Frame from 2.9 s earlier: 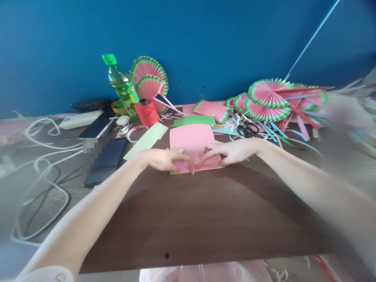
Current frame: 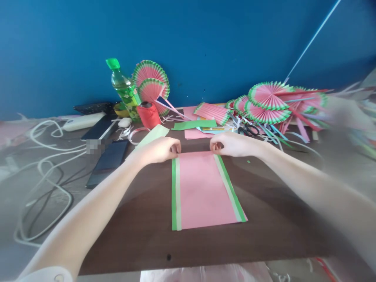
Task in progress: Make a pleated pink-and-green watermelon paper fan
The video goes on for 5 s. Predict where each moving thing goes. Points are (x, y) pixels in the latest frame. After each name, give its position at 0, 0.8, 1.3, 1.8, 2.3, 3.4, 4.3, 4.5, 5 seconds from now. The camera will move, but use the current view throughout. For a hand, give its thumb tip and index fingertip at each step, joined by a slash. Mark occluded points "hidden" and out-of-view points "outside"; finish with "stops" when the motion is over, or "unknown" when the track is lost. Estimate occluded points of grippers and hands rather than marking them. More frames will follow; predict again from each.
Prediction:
pink paper sheet with green borders: (203, 188) (202, 188) (202, 189) (203, 190) (204, 192) (205, 195) (196, 138) (196, 149) (197, 149)
left hand: (179, 155)/(178, 155) (176, 157)/(176, 157) (177, 156)/(180, 158) (175, 169)/(179, 168) (180, 180)/(189, 159) (181, 163)/(182, 159) (175, 155)/(177, 152) (179, 171)/(179, 170) (183, 166)/(177, 168)
right hand: (217, 152)/(215, 154) (218, 151)/(213, 155) (216, 154)/(211, 158) (221, 162)/(213, 164) (218, 165)/(195, 157) (212, 158)/(211, 154) (219, 144)/(216, 148) (220, 164)/(214, 165) (217, 165)/(220, 167)

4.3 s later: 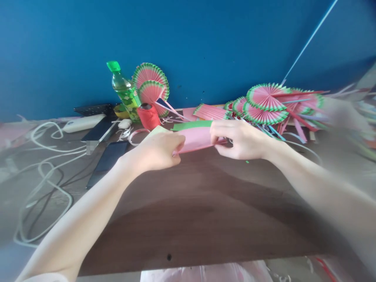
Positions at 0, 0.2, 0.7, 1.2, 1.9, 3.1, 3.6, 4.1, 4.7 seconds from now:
pink paper sheet with green borders: (196, 139) (196, 150) (197, 150) (197, 150) (197, 150) (197, 150) (197, 150) (196, 150) (194, 139)
left hand: (175, 156)/(176, 153) (178, 172)/(179, 171) (183, 167)/(177, 168) (182, 168)/(177, 167) (183, 169)/(177, 168) (186, 170)/(193, 170) (180, 168)/(185, 168) (178, 171)/(178, 167) (175, 143)/(174, 141)
right hand: (218, 145)/(215, 148) (220, 164)/(213, 165) (216, 166)/(219, 167) (216, 166)/(219, 166) (216, 167)/(218, 167) (216, 168)/(200, 168) (218, 166)/(218, 170) (220, 173)/(217, 170) (220, 139)/(213, 140)

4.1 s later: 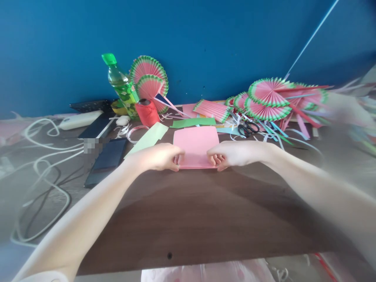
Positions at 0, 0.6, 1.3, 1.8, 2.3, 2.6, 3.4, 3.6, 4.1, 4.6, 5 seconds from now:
pink paper sheet with green borders: (196, 147) (194, 136) (199, 178) (199, 179) (198, 180) (197, 183) (200, 186) (200, 185) (199, 185) (200, 191) (194, 142)
left hand: (178, 169)/(178, 164) (174, 139)/(174, 138) (176, 152)/(175, 152) (175, 154)/(176, 155) (174, 154)/(177, 156) (179, 156)/(181, 161) (176, 180)/(190, 162) (177, 175)/(189, 160) (179, 157)/(183, 157) (186, 164)/(187, 161) (178, 126)/(178, 129)
right hand: (221, 170)/(218, 167) (222, 135)/(214, 137) (216, 148)/(212, 151) (215, 150)/(211, 154) (217, 151)/(210, 154) (217, 159)/(210, 161) (219, 167)/(199, 157) (220, 166)/(199, 156) (214, 154)/(211, 156) (211, 164)/(211, 160) (216, 124)/(216, 130)

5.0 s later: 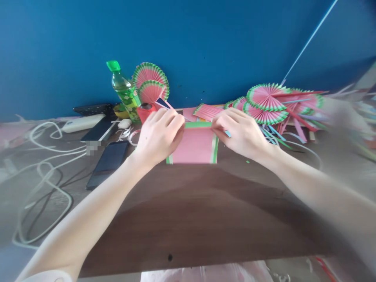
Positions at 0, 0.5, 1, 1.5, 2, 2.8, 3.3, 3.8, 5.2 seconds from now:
pink paper sheet with green borders: (194, 145) (197, 148) (194, 151) (194, 151) (194, 151) (194, 150) (193, 151) (193, 151) (201, 176)
left hand: (179, 130)/(179, 133) (188, 162)/(183, 162) (183, 165)/(182, 165) (182, 167)/(180, 165) (183, 168)/(181, 165) (186, 167)/(194, 165) (184, 167)/(188, 166) (178, 166)/(180, 166) (178, 156)/(178, 157)
right hand: (215, 128)/(215, 134) (212, 158)/(212, 155) (210, 163)/(210, 162) (210, 166)/(210, 161) (210, 166)/(210, 165) (209, 167)/(196, 166) (210, 166)/(207, 169) (213, 163)/(212, 166) (212, 151)/(211, 154)

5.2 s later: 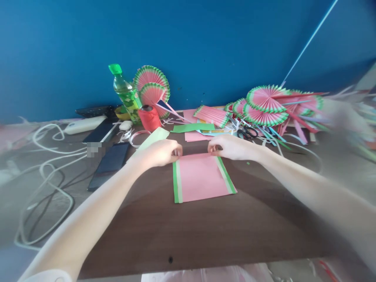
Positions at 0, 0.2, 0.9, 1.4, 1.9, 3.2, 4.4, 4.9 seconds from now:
pink paper sheet with green borders: (201, 177) (201, 177) (201, 177) (199, 180) (200, 181) (202, 186) (199, 157) (199, 159)
left hand: (178, 157)/(178, 158) (178, 158)/(179, 158) (177, 158)/(181, 161) (180, 162)/(183, 167) (180, 174)/(193, 159) (181, 167)/(182, 165) (181, 169)/(182, 169) (184, 172)/(181, 173)
right hand: (212, 153)/(212, 155) (213, 153)/(211, 156) (219, 155)/(211, 157) (219, 166)/(212, 167) (220, 169)/(202, 161) (214, 164)/(213, 160) (221, 165)/(221, 167) (218, 166)/(218, 168)

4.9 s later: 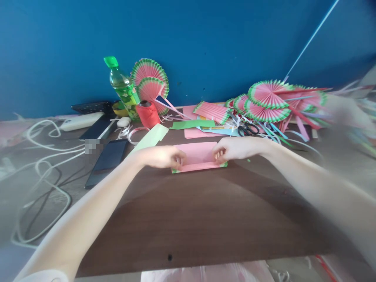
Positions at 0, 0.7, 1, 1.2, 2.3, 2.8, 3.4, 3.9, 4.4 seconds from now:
pink paper sheet with green borders: (198, 156) (198, 157) (198, 156) (199, 156) (198, 157) (198, 156) (195, 146) (200, 150) (200, 167)
left hand: (184, 169)/(180, 171) (182, 169)/(180, 169) (182, 170)/(181, 167) (181, 170)/(183, 167) (182, 170)/(190, 168) (180, 175)/(183, 171) (178, 149)/(177, 149) (176, 135)/(178, 134) (176, 156)/(178, 154)
right hand: (217, 163)/(218, 166) (214, 166)/(219, 163) (214, 167)/(218, 163) (215, 167)/(215, 164) (218, 165)/(208, 171) (222, 169)/(218, 169) (219, 144)/(211, 146) (216, 128)/(210, 131) (213, 151)/(212, 154)

